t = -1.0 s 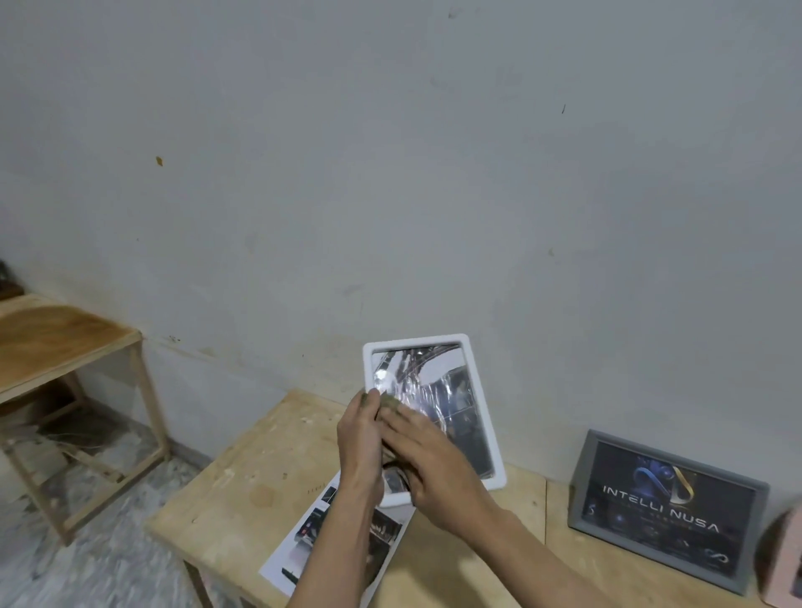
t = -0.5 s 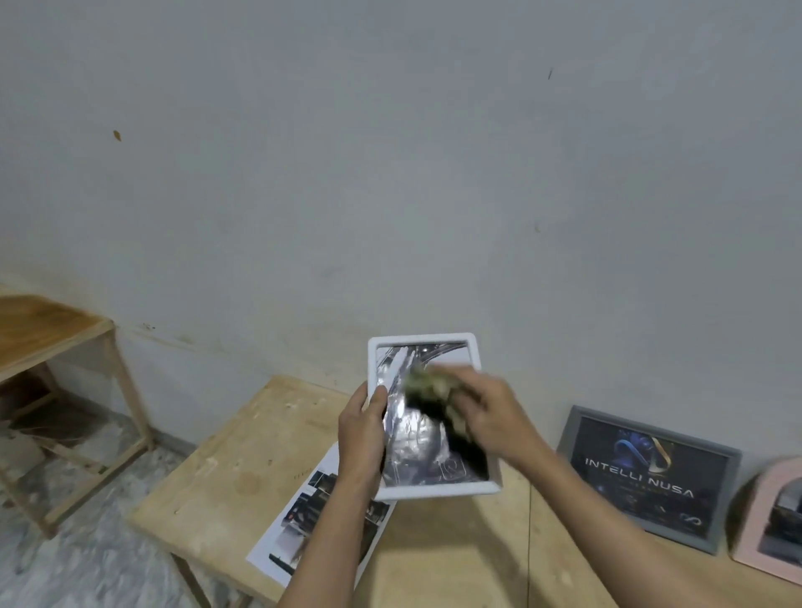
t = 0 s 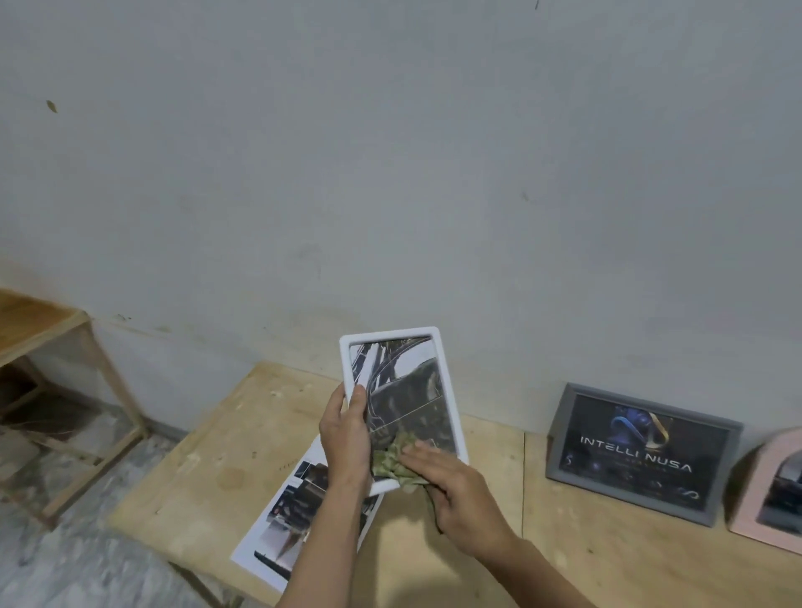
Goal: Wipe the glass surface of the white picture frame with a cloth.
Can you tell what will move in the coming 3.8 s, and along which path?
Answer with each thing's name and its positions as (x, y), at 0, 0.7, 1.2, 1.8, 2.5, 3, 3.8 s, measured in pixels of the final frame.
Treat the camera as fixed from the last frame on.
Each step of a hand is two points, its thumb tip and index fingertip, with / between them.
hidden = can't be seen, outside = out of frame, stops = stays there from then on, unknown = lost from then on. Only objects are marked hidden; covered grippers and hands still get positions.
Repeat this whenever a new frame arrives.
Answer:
white picture frame: (401, 407) (446, 425) (440, 421) (451, 439) outside outside outside
olive green cloth: (401, 461) (491, 391) (471, 430) (494, 428) (494, 428) hidden hidden
left hand: (364, 384)/(368, 377) (415, 403)/(418, 398) (412, 406)/(414, 404) (419, 419)/(421, 414) (743, 509)/(757, 514) outside outside
right hand: (428, 480)/(399, 452) (507, 395)/(491, 379) (486, 445)/(472, 426) (493, 432)/(481, 430) outside outside outside

